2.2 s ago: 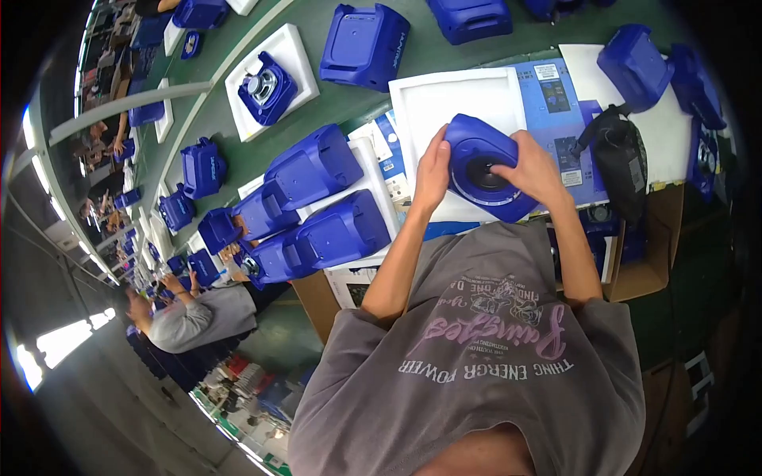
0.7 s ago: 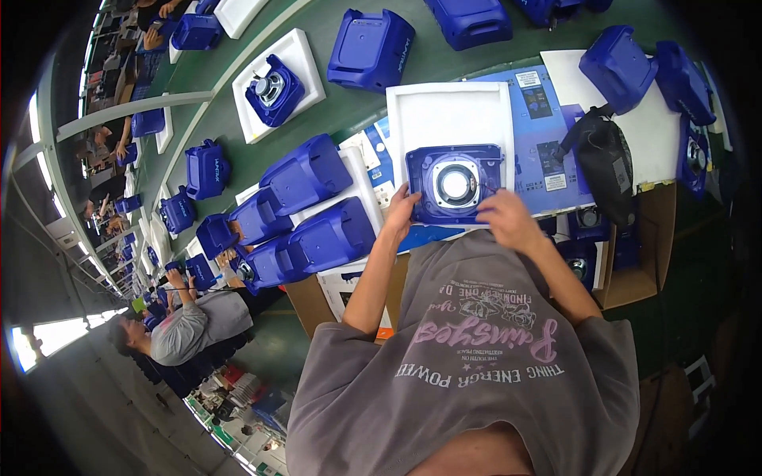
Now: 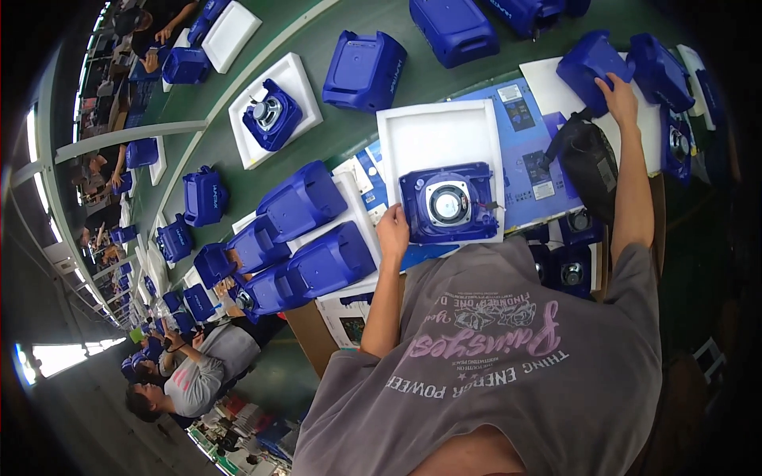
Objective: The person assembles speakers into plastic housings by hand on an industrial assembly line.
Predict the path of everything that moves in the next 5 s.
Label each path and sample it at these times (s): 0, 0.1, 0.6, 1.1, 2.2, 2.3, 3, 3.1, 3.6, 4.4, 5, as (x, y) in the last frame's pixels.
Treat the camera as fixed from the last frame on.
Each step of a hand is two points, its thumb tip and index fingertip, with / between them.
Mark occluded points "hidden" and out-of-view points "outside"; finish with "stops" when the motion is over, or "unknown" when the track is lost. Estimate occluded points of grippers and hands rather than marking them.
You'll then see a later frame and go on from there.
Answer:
blue front panel with speaker: (449, 203) (452, 203) (449, 185) (445, 164) (445, 164) (445, 164) (445, 164) (445, 164) (445, 164) hidden hidden
blue plastic speaker housing: (594, 71) (600, 79) (458, 187) (442, 216) (438, 206) (437, 206) (436, 205) (437, 205) (437, 205) (443, 201) (444, 207)
left hand: (401, 211)/(401, 209) (396, 200)/(397, 196) (389, 196)/(413, 187) (377, 211)/(389, 208) (389, 195)/(392, 200) (389, 195)/(392, 200) (391, 194)/(392, 195) (392, 195)/(392, 194) (393, 198)/(395, 202) (387, 204)/(402, 197) (411, 221)/(412, 210)
right hand: (597, 77)/(608, 75) (609, 80)/(620, 76) (426, 252)/(430, 229) (495, 201)/(484, 196) (483, 197)/(480, 194) (484, 197)/(480, 195) (486, 197)/(481, 191) (486, 197)/(481, 193) (485, 194)/(482, 192) (424, 202)/(426, 168) (464, 193)/(455, 173)

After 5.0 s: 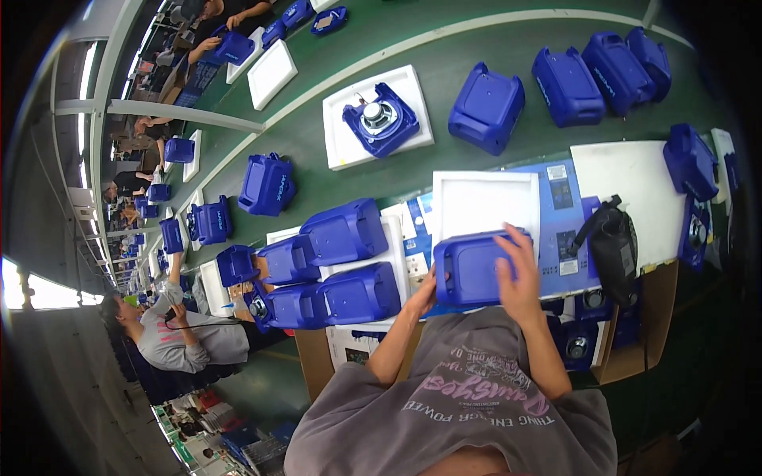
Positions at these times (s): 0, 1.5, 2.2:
blue plastic speaker housing: (482, 268) (478, 42) (478, 42)
blue front panel with speaker: (381, 119) (403, 116) (414, 148)
blue plastic speaker housing: (568, 86) (568, 86) (598, 89)
left hand: (447, 274)/(448, 263) (443, 83)/(431, 79) (426, 198)/(419, 189)
right hand: (508, 262)/(505, 242) (502, 249)/(508, 270) (597, 125)/(606, 109)

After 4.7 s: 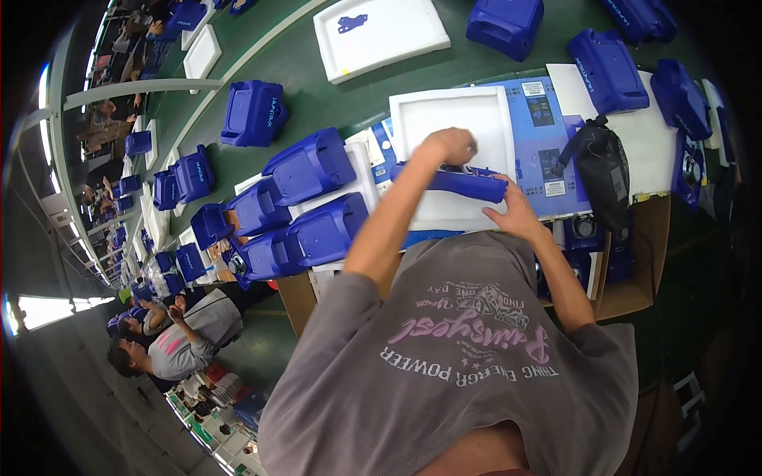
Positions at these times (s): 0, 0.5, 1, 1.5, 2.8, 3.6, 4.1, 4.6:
blue front panel with speaker: (452, 182) (438, 178) (467, 167) (472, 180) (462, 166) stops
left hand: (478, 154)/(481, 150) (511, 174)/(504, 142) (397, 155)/(395, 139) (483, 169)/(484, 140) (430, 197)/(414, 170) (475, 189)/(482, 162) (476, 186)/(483, 166) (471, 183)/(478, 164)
right hand: (493, 206)/(488, 179) (485, 204)/(488, 180) (503, 177)/(495, 177) (516, 189)/(501, 191) (523, 175)/(495, 160) (514, 194)/(498, 164) (502, 183)/(494, 166) (512, 145)/(513, 142)

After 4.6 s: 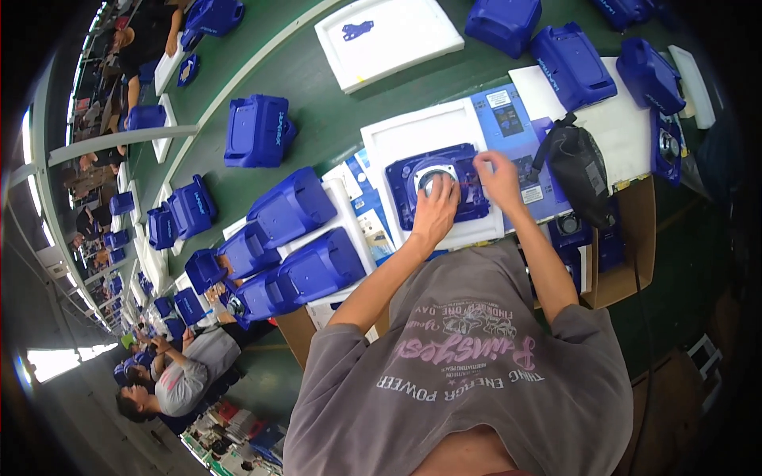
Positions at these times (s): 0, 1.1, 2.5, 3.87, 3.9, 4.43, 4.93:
blue plastic speaker housing: (502, 23) (475, 33) (429, 187) (431, 194) (433, 194) (448, 191) (433, 152)
left hand: (448, 202)/(453, 182) (441, 204)/(447, 180) (381, 186)/(386, 183) (390, 205)/(397, 209) (388, 209)/(396, 211) (392, 213)/(397, 201) (391, 179)/(408, 172)
right hand: (484, 158)/(484, 155) (513, 62)/(516, 51) (476, 214)/(481, 195) (415, 204)/(418, 167) (415, 205)/(417, 168) (451, 208)/(446, 179) (536, 171)/(532, 159)

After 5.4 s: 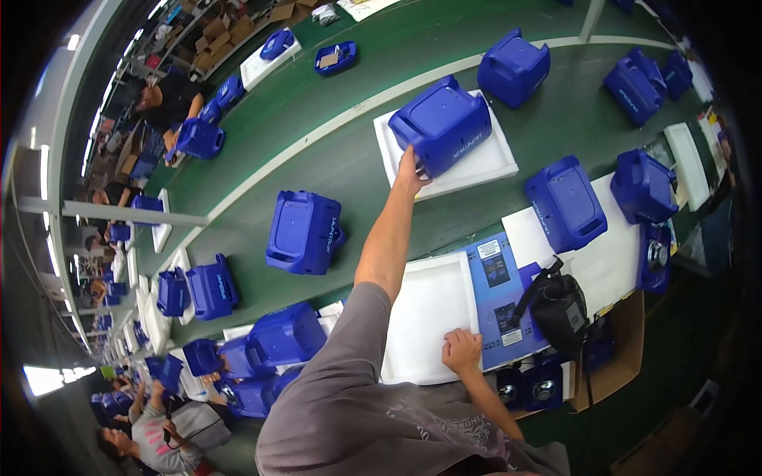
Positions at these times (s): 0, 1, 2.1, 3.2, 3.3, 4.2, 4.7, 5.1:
blue plastic speaker housing: (441, 126) (478, 128) stops
blue plastic speaker housing: (302, 232) (343, 208) (366, 256) (492, 290) stops
blue front panel with speaker: (338, 237) (368, 224) hidden (414, 353) (415, 354) (402, 364) (386, 361) (389, 368)
left hand: (417, 140)/(419, 145) (325, 242)/(338, 233) (339, 294)/(342, 283) (386, 327)/(391, 319) (395, 330)/(397, 321) (422, 351)/(425, 346) (460, 334)/(458, 319) (417, 333)/(410, 312)
right hand: (448, 343)/(448, 339) (469, 328)/(471, 325) (377, 341)/(383, 311) (464, 308)/(469, 290) (465, 312)/(467, 297) (459, 349)/(439, 345) (438, 366)/(436, 351) (434, 365)/(436, 353)

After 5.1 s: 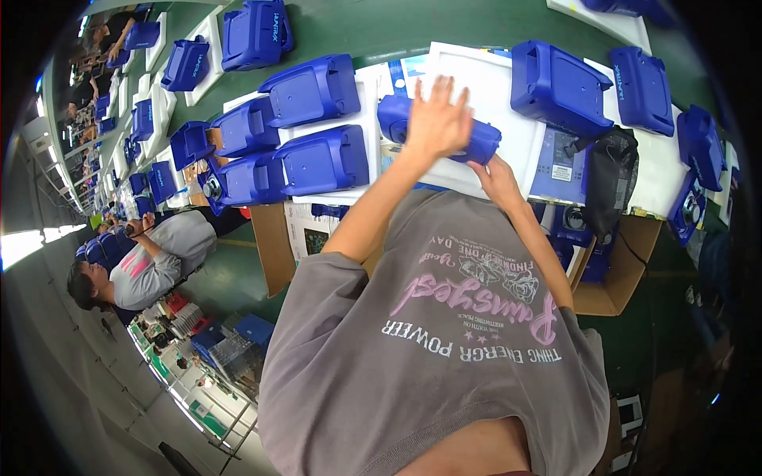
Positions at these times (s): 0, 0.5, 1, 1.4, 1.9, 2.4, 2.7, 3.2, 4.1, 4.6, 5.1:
blue front panel with speaker: (439, 129) (439, 133) (486, 124) (492, 103) (464, 127) (477, 116) (467, 125) (471, 98) (471, 138) (489, 103) (480, 108)
left hand: (469, 111)/(462, 88) (355, 93)/(397, 85) (429, 89)/(433, 58) (404, 123)/(422, 99) (369, 112)/(395, 99) (386, 115)/(390, 93) (384, 105)/(384, 89) (528, 197)/(544, 154) (389, 86)/(426, 67) (489, 196)/(486, 151) (482, 174)/(482, 146)
right hand: (471, 163)/(474, 151) (483, 169)/(487, 154) (528, 162)/(508, 156) (523, 168)/(512, 161) (508, 186)/(510, 171) (510, 173)/(509, 166) (497, 179)/(498, 166) (488, 181)/(498, 158) (526, 164)/(504, 154) (536, 149)/(520, 140) (532, 152)/(513, 147)

